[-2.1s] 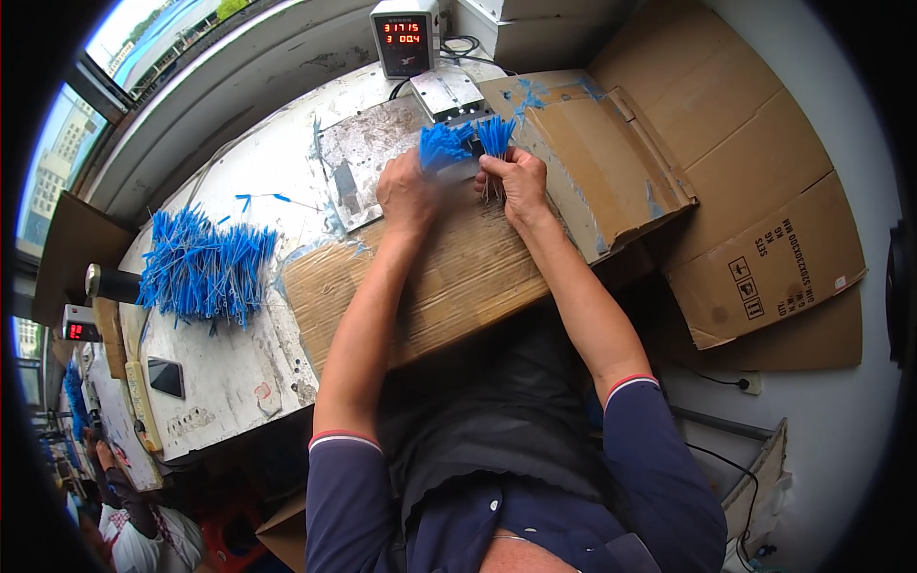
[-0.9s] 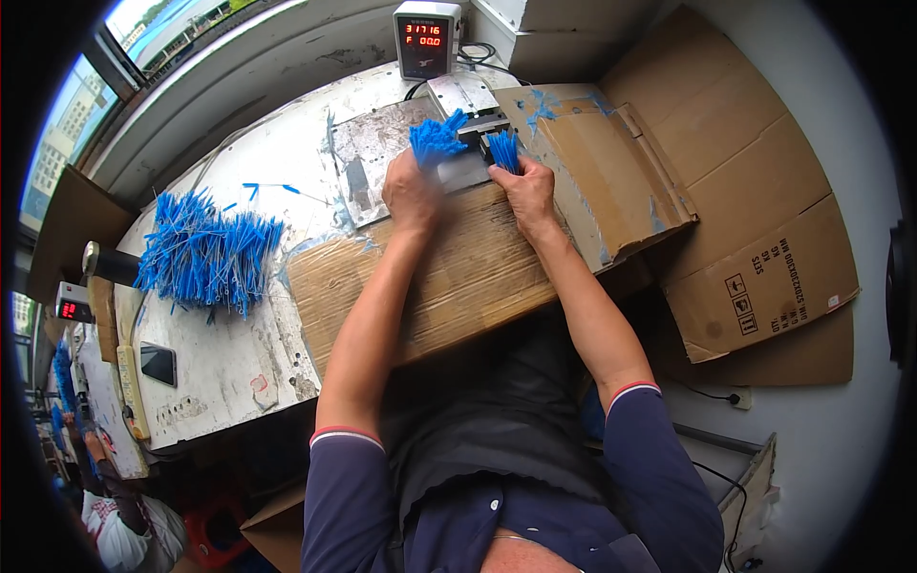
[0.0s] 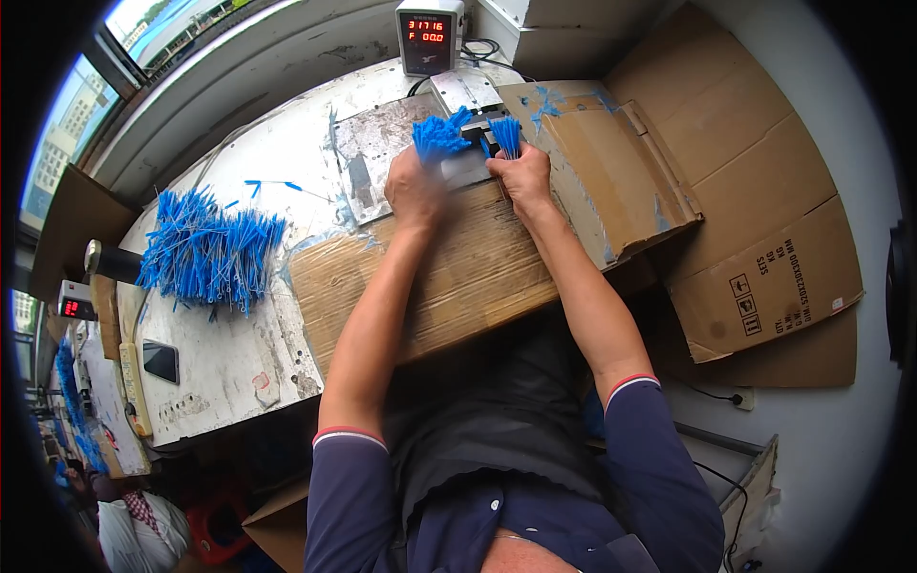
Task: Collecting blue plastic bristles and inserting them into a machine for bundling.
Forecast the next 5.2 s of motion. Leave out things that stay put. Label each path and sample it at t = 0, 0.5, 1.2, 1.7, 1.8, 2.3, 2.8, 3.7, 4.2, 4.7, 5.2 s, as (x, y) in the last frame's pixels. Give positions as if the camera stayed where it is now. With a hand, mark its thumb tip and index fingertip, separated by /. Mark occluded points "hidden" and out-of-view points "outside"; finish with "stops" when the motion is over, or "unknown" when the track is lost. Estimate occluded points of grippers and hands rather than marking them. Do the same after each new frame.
large bundle of blue-tipped bristles: (437, 140) (435, 139) (453, 146) (421, 139) (421, 140) (451, 147) (454, 148) (440, 143) (455, 147) (433, 139) (430, 138)

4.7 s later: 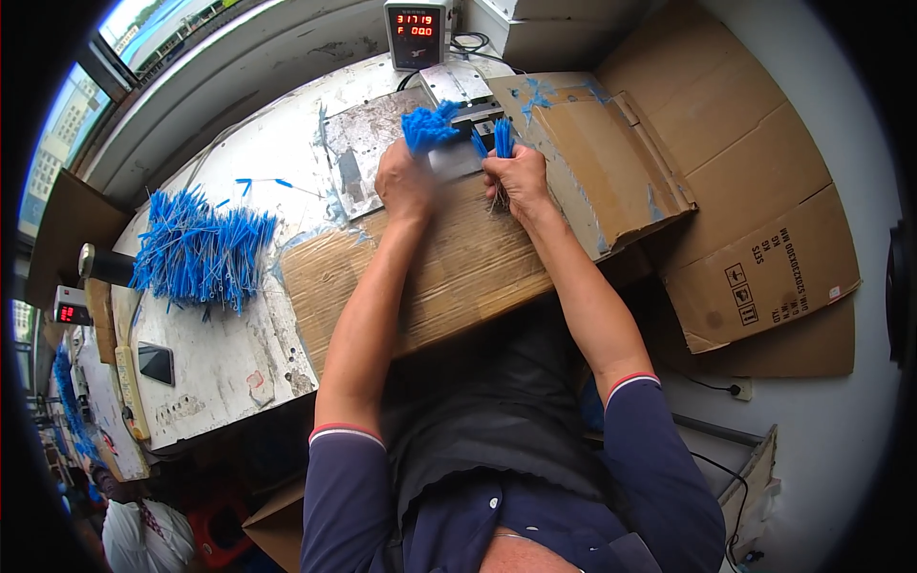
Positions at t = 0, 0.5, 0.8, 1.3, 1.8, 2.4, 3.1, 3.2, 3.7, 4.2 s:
large bundle of blue-tipped bristles: (426, 132) (422, 131) (446, 140) (453, 141) (447, 146) (394, 146) (443, 134) (449, 134) (415, 136) (433, 174)
left hand: (423, 147)/(419, 144) (424, 143)/(417, 140) (434, 152)/(431, 147) (432, 159)/(431, 154) (425, 162)/(425, 164) (410, 156)/(407, 156) (433, 153)/(428, 144) (434, 153)/(426, 148) (411, 158)/(406, 153) (422, 189)/(414, 186)

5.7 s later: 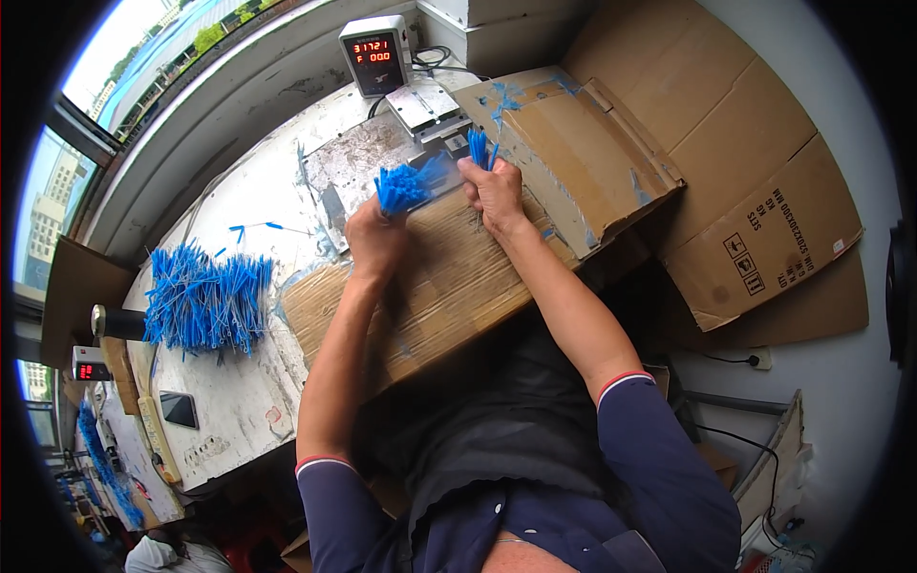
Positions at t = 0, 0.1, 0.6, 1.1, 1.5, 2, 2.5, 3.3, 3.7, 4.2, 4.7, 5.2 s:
large bundle of blue-tipped bristles: (401, 191) (394, 180) (392, 165) (391, 159) (391, 157) (384, 161) (384, 181) (351, 171) (371, 159) (377, 151) (388, 147) (351, 162)
small bundle of blue-tipped bristles: (480, 152) (479, 151) (477, 152) (477, 153) (479, 152) (487, 146) (466, 145) (448, 157) (429, 173) (446, 166) (441, 168) (476, 155)
left hand: (404, 202)/(397, 202) (400, 198)/(393, 200) (403, 188)/(395, 191) (403, 180)/(396, 182) (404, 178)/(396, 180) (398, 183)/(392, 187) (402, 203)/(399, 207) (383, 175)/(385, 175) (405, 163)/(401, 165) (407, 163)/(400, 159) (414, 162)/(411, 158) (377, 167)/(374, 171)
right hand: (459, 162)/(466, 164) (459, 162)/(466, 165) (459, 163)/(463, 168) (458, 163)/(464, 165) (459, 164)/(464, 166) (467, 154)/(474, 158) (445, 153)/(452, 161) (436, 171)/(434, 170) (425, 191)/(425, 197) (434, 183)/(439, 189) (431, 187)/(435, 187) (452, 171)/(463, 167)

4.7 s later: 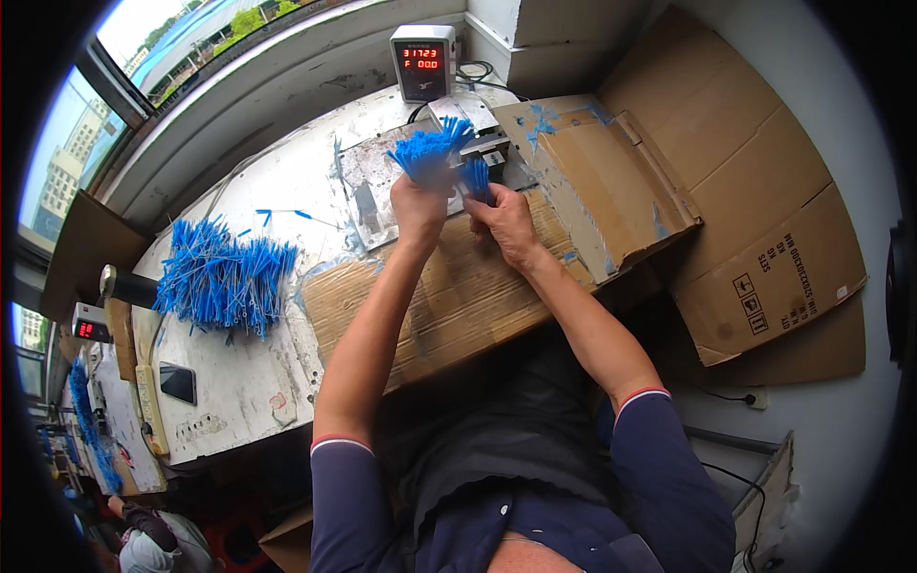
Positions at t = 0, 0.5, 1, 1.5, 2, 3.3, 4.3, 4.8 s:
large bundle of blue-tipped bristles: (427, 155) (389, 164) (403, 170) (453, 168) (460, 170) (430, 164) stops
small bundle of blue-tipped bristles: (477, 182) (510, 173) stops
left hand: (451, 172)/(448, 168) (413, 173)/(410, 175) (414, 177)/(408, 172) (444, 178)/(445, 171) (444, 188)/(443, 178) (430, 174)/(426, 171) stops
right hand: (465, 199)/(468, 200) (486, 186)/(496, 183) (488, 177)/(496, 177) (496, 179)/(498, 177) (490, 190)/(494, 185) (496, 184)/(500, 183) stops

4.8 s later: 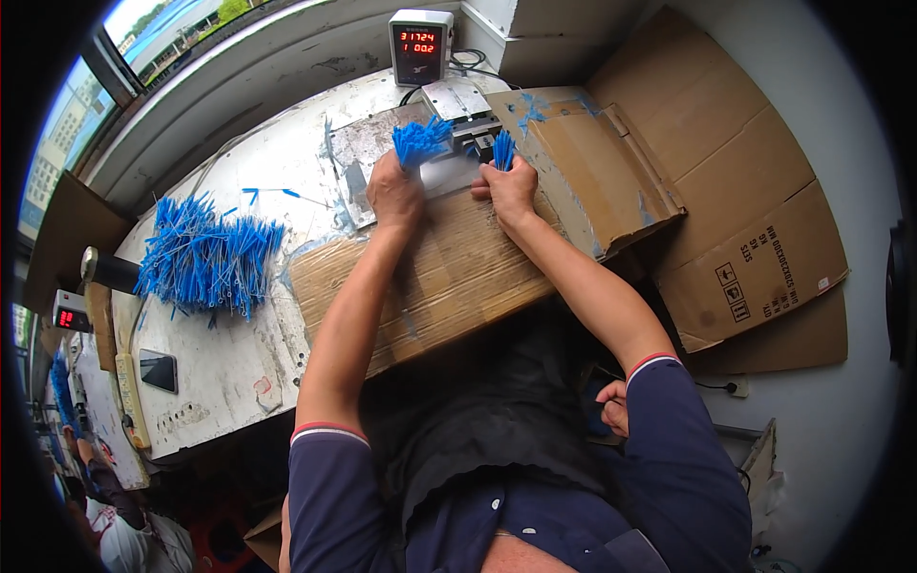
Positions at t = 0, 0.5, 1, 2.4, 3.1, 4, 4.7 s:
large bundle of blue-tipped bristles: (417, 145) (415, 146) (438, 153) (395, 147) (389, 142) (368, 145) (414, 145)
small bundle of blue-tipped bristles: (503, 155) (507, 155) (503, 158) (477, 155) (477, 160) (497, 149) (497, 147)
left hand: (418, 155)/(415, 151) (421, 155)/(416, 151) (428, 166)/(424, 160) (427, 160)/(425, 157) (423, 152)/(419, 158) (393, 151)/(391, 160) (424, 154)/(416, 148)
right hand: (483, 165)/(491, 164) (491, 157)/(493, 163) (489, 165)/(491, 165) (460, 168)/(466, 167) (466, 170)/(467, 168) (482, 171)/(486, 167) (484, 165)/(484, 166)

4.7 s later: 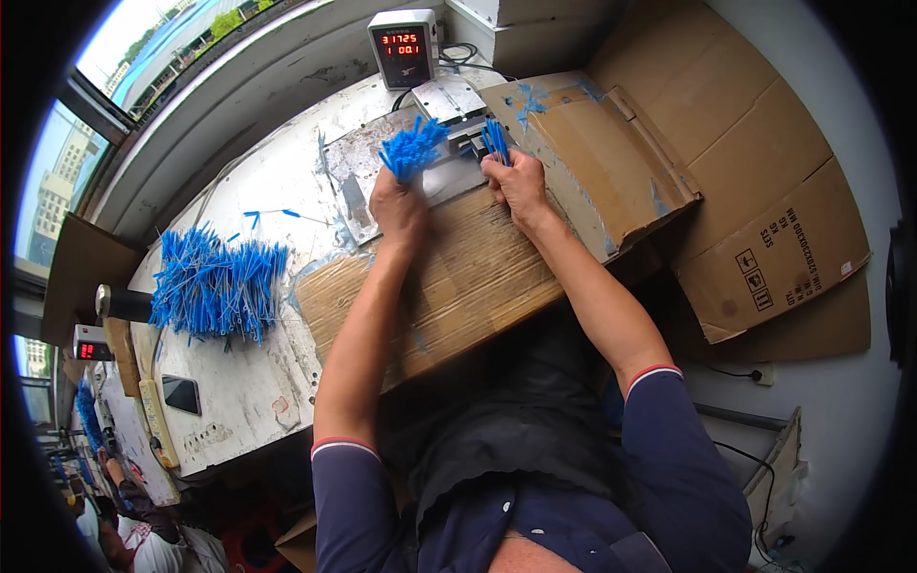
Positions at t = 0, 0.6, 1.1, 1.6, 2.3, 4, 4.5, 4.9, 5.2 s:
large bundle of blue-tipped bristles: (410, 152) (442, 152) (405, 146) (406, 148) (440, 151) (418, 148) (447, 152) (426, 145) (416, 147)
left hand: (421, 160)/(412, 154) (427, 174)/(426, 169) (411, 158)/(409, 153) (412, 160)/(410, 154) (424, 167)/(426, 167) (420, 157)/(413, 159) (427, 174)/(426, 169) (415, 167)/(411, 168) (412, 164)/(408, 165)

